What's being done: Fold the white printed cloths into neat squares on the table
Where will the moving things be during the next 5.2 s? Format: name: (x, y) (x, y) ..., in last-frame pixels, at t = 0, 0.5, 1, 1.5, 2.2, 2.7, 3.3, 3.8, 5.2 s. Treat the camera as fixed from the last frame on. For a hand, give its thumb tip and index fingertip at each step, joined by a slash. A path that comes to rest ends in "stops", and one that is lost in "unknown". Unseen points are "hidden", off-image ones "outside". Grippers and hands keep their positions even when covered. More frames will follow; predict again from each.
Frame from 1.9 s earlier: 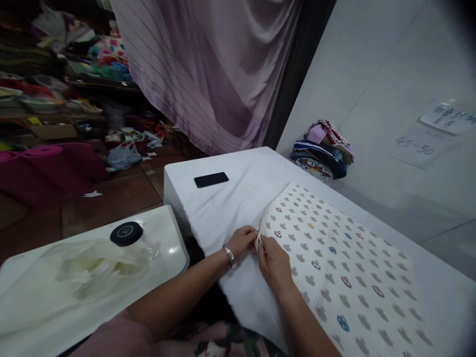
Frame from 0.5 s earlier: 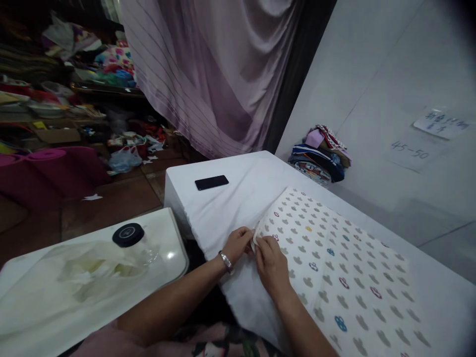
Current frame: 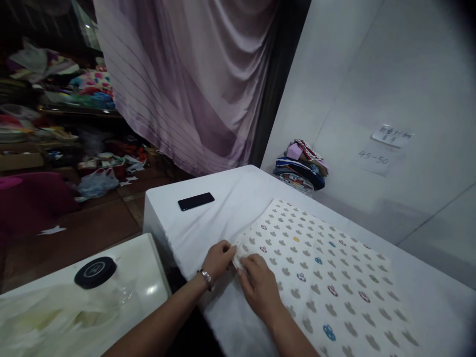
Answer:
white mushroom-print cloth: (316, 276) (313, 277) (304, 265) stops
left hand: (237, 248)/(232, 257) (232, 254)/(226, 262) (236, 253)/(226, 264) (234, 252)/(224, 263) (262, 257)/(260, 238) (273, 243)/(270, 227) (284, 228)/(280, 217) (283, 210)/(277, 203) (283, 209)/(277, 201)

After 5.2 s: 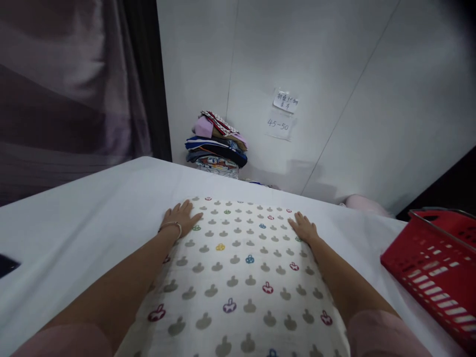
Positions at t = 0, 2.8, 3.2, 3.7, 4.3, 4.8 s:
white mushroom-print cloth: (237, 278) outside (241, 313) (247, 281) (247, 276) (248, 276)

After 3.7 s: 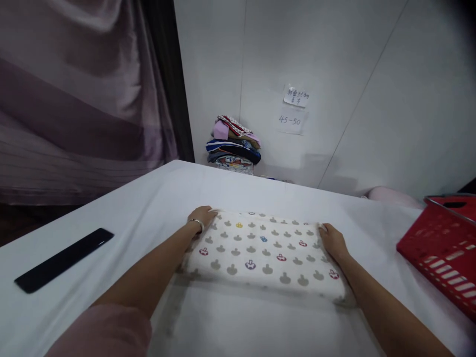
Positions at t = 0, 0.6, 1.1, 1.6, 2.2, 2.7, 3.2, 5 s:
white mushroom-print cloth: (262, 250) (262, 247) (262, 247) (265, 247) (261, 254) (261, 254) (261, 254) (278, 283)
left hand: (216, 212)/(212, 213) (215, 209)/(211, 213) (232, 213)/(227, 212) (230, 210)/(229, 207) (230, 226)/(225, 212) (218, 220)/(212, 210) (199, 237)/(189, 224) (207, 263)/(199, 252)
right hand: (321, 228)/(319, 227) (319, 225)/(319, 226) (318, 224)/(321, 221) (317, 225)/(319, 221) (290, 238)/(291, 225) (289, 238)/(291, 225) (291, 235)/(292, 223) (359, 265)/(366, 258)

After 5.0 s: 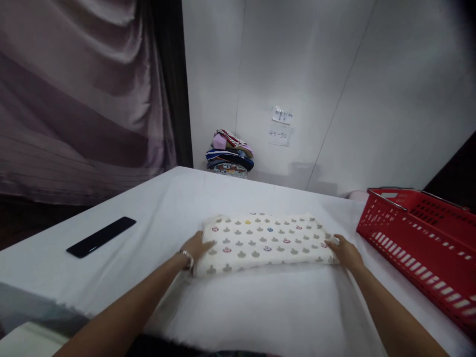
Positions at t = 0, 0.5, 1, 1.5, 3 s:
left hand: (212, 240)/(205, 234) (241, 227)/(241, 224) (248, 223)/(248, 220) (248, 218)/(245, 221) (228, 219)/(222, 225)
right hand: (326, 241)/(333, 238) (287, 224)/(282, 220) (274, 222)/(271, 219) (274, 218)/(271, 217) unknown

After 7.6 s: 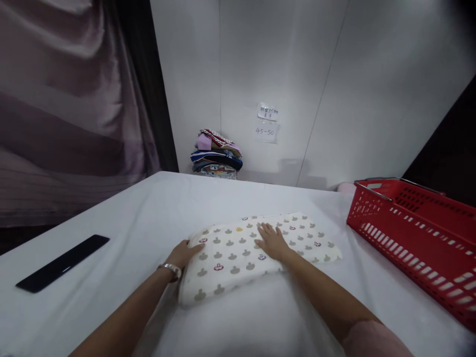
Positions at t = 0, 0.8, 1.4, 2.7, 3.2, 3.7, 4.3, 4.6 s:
white mushroom-print cloth: (253, 249) (270, 237) (291, 239) (285, 236) (249, 244) stops
left hand: (203, 245)/(194, 244) (258, 203)/(245, 187) (285, 230)/(283, 219) (265, 234)/(259, 219) (219, 221)/(211, 218) (226, 219)/(218, 214) (220, 264)/(216, 249) (223, 277)/(221, 260)
right hand: (259, 238)/(260, 226) (266, 222)/(256, 215) (325, 228)/(309, 223) (316, 247)/(316, 231) (295, 244)/(290, 239) unknown

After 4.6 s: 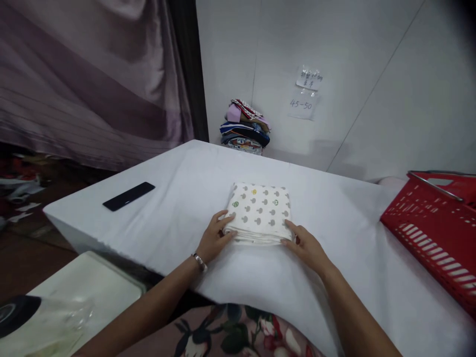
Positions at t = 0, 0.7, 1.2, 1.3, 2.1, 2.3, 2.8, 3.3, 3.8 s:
left hand: (235, 233)/(235, 219) (238, 237)/(241, 227) (244, 232)/(246, 231) (244, 231)/(246, 231) (250, 231)/(249, 235) (251, 235)/(250, 234) (252, 232)/(252, 234) (254, 240)/(255, 233) (250, 247)/(252, 234)
right hand: (287, 240)/(286, 222) (293, 238)/(287, 228) (294, 233)/(286, 228) (294, 233)/(286, 228) (292, 239)/(285, 234) (292, 244)/(284, 233) (297, 234)/(288, 230) (296, 234)/(288, 229) (297, 244)/(286, 233)

